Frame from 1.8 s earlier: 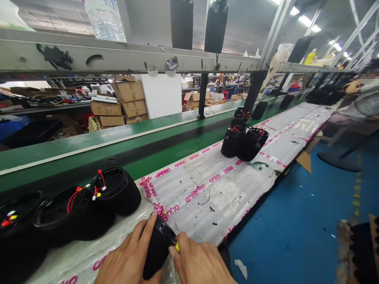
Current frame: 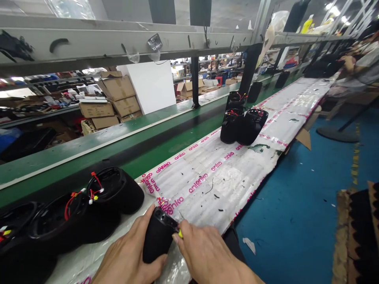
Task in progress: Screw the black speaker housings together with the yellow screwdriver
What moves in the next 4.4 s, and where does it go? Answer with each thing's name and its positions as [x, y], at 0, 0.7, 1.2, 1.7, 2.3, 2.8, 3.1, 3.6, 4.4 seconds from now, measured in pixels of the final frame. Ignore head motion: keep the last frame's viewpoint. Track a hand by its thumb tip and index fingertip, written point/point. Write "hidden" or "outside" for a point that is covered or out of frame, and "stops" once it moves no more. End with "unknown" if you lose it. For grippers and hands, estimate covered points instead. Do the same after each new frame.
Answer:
yellow and black hand tool: [180, 234] [180, 238] [175, 234] [176, 235] [203, 241] [187, 234] [182, 235] [174, 234] [173, 233]
left hand: [157, 249]/[153, 204] [158, 249]/[154, 205] [159, 245]/[156, 204] [157, 246]/[155, 202] [163, 252]/[158, 208] [154, 248]/[152, 214] [154, 243]/[147, 210] stops
right hand: [178, 237]/[181, 239] [178, 240]/[180, 241] [184, 239]/[181, 242] [177, 238]/[177, 241] [200, 242]/[192, 233] [186, 241]/[180, 227] [182, 244]/[179, 233] [176, 239]/[175, 237] [179, 238]/[176, 237]

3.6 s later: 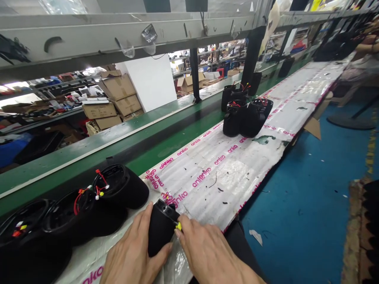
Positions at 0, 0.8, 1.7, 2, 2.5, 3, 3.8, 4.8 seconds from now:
black speaker housing: [161, 229] [163, 228] [160, 228] [160, 228] [161, 227] [161, 226] [169, 234] [168, 237]
yellow and black hand tool: [179, 226] [177, 225] [174, 222] [174, 222] [174, 222] [193, 213] [195, 231] [188, 235]
left hand: [160, 237]/[152, 204] [161, 236]/[153, 204] [158, 238]/[151, 205] [159, 237]/[152, 204] [162, 233]/[154, 202] [158, 235]/[152, 203] [165, 242]/[160, 206] [164, 243]/[159, 210]
right hand: [180, 231]/[180, 229] [184, 230]/[181, 229] [173, 226]/[177, 229] [175, 226]/[177, 228] [180, 227]/[178, 226] [184, 216]/[181, 214] [194, 237]/[197, 240] [190, 238]/[191, 238]

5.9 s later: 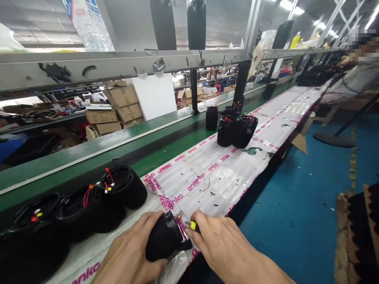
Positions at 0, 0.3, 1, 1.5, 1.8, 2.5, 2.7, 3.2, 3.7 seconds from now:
yellow and black hand tool: [193, 226] [186, 233] [182, 235] [184, 233] [185, 231] [185, 222] [184, 225] [181, 230] [180, 229]
left hand: [156, 256]/[166, 214] [157, 255]/[164, 214] [157, 249]/[163, 213] [159, 244]/[162, 214] [159, 247]/[162, 213] [153, 244]/[159, 210] [156, 245]/[159, 211] [155, 247]/[159, 211] [158, 249]/[160, 214]
right hand: [193, 228]/[196, 230] [190, 235]/[190, 235] [199, 236]/[188, 233] [201, 236]/[188, 233] [203, 233]/[191, 234] [182, 226]/[186, 226] [188, 230]/[185, 229] [192, 234]/[183, 232] [194, 230]/[185, 228]

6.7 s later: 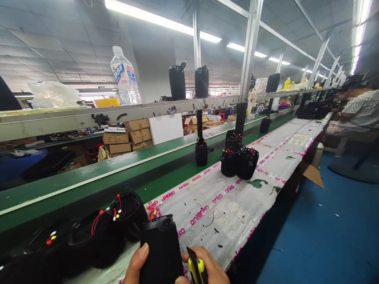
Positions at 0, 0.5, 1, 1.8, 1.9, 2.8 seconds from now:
black speaker housing: [161, 252] [171, 248] [166, 253] [180, 244] [178, 245] [175, 247]
yellow and black hand tool: hidden hidden [182, 254] [208, 249] stops
left hand: [149, 238]/[160, 233] [154, 243]/[160, 225] [169, 245]/[159, 228] [195, 241]/[184, 211] [197, 240]/[186, 212] [200, 237]/[187, 211]

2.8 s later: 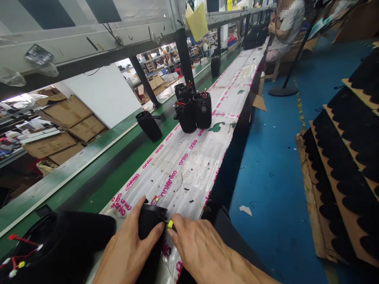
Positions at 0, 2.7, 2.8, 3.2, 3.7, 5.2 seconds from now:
black speaker housing: [150, 230] outside stops
black speaker housing: [149, 126] [152, 181] [157, 205] [163, 231] [164, 229] [165, 226]
yellow and black hand tool: [171, 225] [152, 164] [164, 191] [176, 219] [183, 226] [179, 222]
right hand: [173, 232]/[175, 226] [134, 175]/[148, 162] [144, 207]/[158, 188] [176, 227]/[174, 215] [185, 232]/[184, 227] [187, 227]/[183, 219]

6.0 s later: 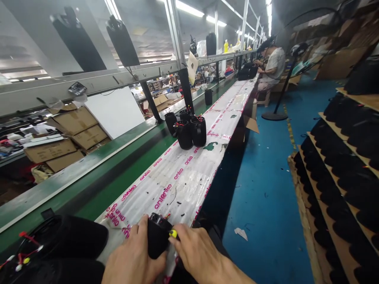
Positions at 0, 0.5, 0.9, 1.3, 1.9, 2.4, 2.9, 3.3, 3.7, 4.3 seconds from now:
black speaker housing: [158, 236] [158, 237] [159, 238] [159, 238] [160, 239] [160, 242] [160, 242] [155, 248] [158, 247] [156, 243]
left hand: [157, 244]/[148, 215] [156, 244]/[146, 217] [156, 245]/[145, 218] [157, 245]/[146, 219] [158, 246]/[145, 217] [157, 252]/[147, 223] [158, 250]/[148, 223] [155, 266]/[144, 224] [155, 261]/[148, 224] [148, 256]/[146, 218]

